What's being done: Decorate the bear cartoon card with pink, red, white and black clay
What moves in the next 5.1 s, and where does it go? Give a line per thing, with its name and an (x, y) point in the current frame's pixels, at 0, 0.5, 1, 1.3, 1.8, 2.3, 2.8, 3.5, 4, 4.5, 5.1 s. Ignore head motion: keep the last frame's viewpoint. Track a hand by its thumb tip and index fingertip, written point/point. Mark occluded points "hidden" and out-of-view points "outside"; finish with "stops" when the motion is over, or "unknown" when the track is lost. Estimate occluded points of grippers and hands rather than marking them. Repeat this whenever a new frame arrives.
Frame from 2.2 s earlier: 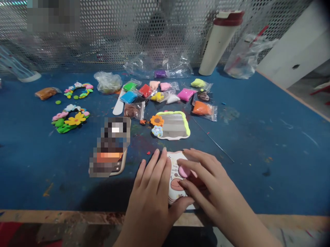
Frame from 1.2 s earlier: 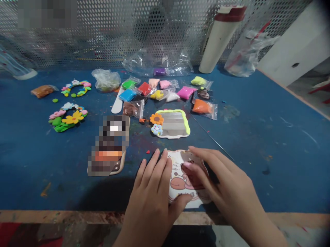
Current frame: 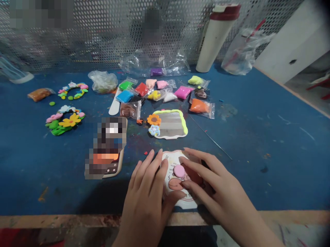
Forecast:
pink clay disc: (179, 171) (184, 169) (188, 171) (185, 170) (182, 169) (180, 166) (187, 165) (189, 156) hidden hidden hidden
left hand: (182, 190)/(169, 162) (189, 173)/(182, 160) (189, 183)/(187, 160) (198, 197)/(195, 171) (188, 191)/(184, 161) (186, 188)/(190, 165) (190, 189)/(188, 160) (197, 191)/(194, 160) (202, 196)/(190, 157) (209, 207)/(190, 160) (217, 226)/(198, 164)
right hand: (186, 177)/(179, 163) (197, 181)/(184, 166) (198, 179)/(188, 159) (199, 180)/(189, 162) (201, 180)/(191, 161) (198, 179)/(189, 161) (198, 180)/(189, 161) (200, 178)/(191, 160) stops

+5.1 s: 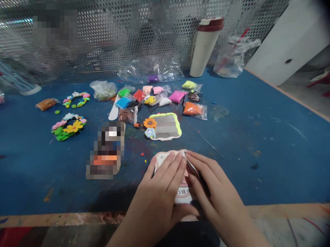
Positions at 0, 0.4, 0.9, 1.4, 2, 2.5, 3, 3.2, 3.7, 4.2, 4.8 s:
bear cartoon card: (175, 177) (175, 178) (173, 177) (170, 175) (177, 177) (178, 176) (176, 175) (175, 175) (177, 176) (171, 165) (171, 165)
pink clay disc: hidden (179, 157) (179, 158) (174, 167) (177, 167) (180, 172) stops
left hand: (204, 218)/(188, 162) (196, 211)/(188, 171) (172, 187)/(175, 172) (156, 186)/(162, 172) (175, 169)/(174, 158) (187, 179)/(177, 155) (189, 183)/(170, 152) (186, 191)/(169, 157) (180, 190)/(169, 162) (129, 150)/(136, 154) (158, 154)/(173, 153)
right hand: (192, 176)/(184, 159) (195, 176)/(185, 159) (181, 162)/(178, 151) (176, 174)/(175, 160) (189, 173)/(186, 157) (199, 169)/(188, 155) (193, 183)/(174, 167) (186, 191)/(170, 172) (206, 168)/(198, 146) (199, 151)/(192, 145) (139, 101)/(137, 95)

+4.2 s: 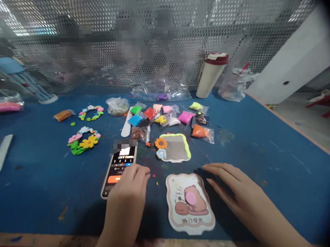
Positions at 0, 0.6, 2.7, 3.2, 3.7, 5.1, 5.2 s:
bag of red clay: (150, 113) (149, 115) hidden hidden (209, 211) (169, 179) (169, 180)
lump of red clay: hidden hidden hidden hidden hidden (274, 168) (240, 175)
left hand: (147, 175)/(152, 177) (185, 191)/(197, 192) unknown
right hand: (211, 179)/(203, 171) (152, 121)/(149, 115) unknown

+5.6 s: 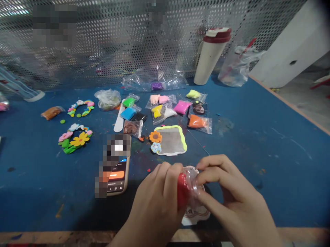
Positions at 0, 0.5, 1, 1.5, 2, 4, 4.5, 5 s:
bag of red clay: (187, 190) (185, 192) (186, 192) (178, 183) (179, 182) (200, 219) (187, 219) (198, 225)
lump of red clay: hidden hidden hidden (207, 156) (212, 172) hidden hidden hidden
left hand: (181, 184)/(182, 168) (177, 184)/(182, 158) (179, 183)/(188, 158) (169, 182)/(173, 158) (173, 181)/(175, 160) (201, 207)/(200, 201) (179, 186)/(186, 202) (189, 196)/(191, 215)
right hand: (195, 184)/(196, 193) (192, 194)/(187, 210) (194, 188)/(185, 179) (216, 160)/(205, 156) (205, 174)/(211, 178) (210, 193)/(224, 223) (199, 192)/(203, 211) (203, 205)/(193, 211)

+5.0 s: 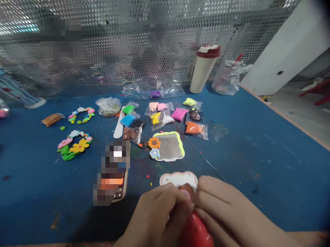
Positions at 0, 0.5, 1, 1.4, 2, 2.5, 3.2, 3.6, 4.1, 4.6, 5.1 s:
bear cartoon card: (180, 194) (180, 194) (180, 194) (180, 194) (180, 194) (180, 194) (180, 194) (180, 194) (186, 202) stops
bag of red clay: (196, 228) (146, 103) (147, 117) stops
lump of red clay: hidden (207, 181) (217, 179) (205, 190) (201, 206) (198, 203) (202, 186) (198, 186) (200, 188) (200, 187) (200, 191)
left hand: (187, 200)/(189, 219) (145, 106)/(143, 110) (158, 137)/(153, 134) (176, 190)/(179, 198) (192, 216)/(199, 198) (188, 209)/(195, 202) (167, 191)/(178, 183) (171, 192)/(179, 189) (166, 186)/(172, 186) (168, 190)/(174, 182) (168, 187)/(175, 184)
right hand: (200, 207)/(191, 214) (201, 179)/(199, 179) (211, 177)/(209, 176) (202, 189)/(202, 188) (197, 205)/(194, 212) (197, 202)/(191, 204) (204, 188)/(198, 183) (202, 190)/(194, 189) (205, 187)/(196, 189) (203, 186)/(195, 186) (201, 189)/(196, 191)

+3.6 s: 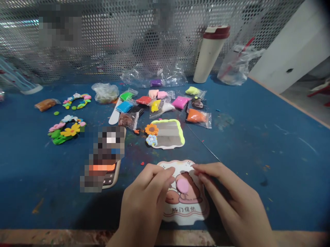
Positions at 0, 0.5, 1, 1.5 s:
lump of red clay: (197, 172) (200, 175) (200, 174) (200, 178)
left hand: (166, 178)/(175, 176) (161, 173)/(167, 173) (162, 177)/(170, 169) (162, 174)/(171, 172)

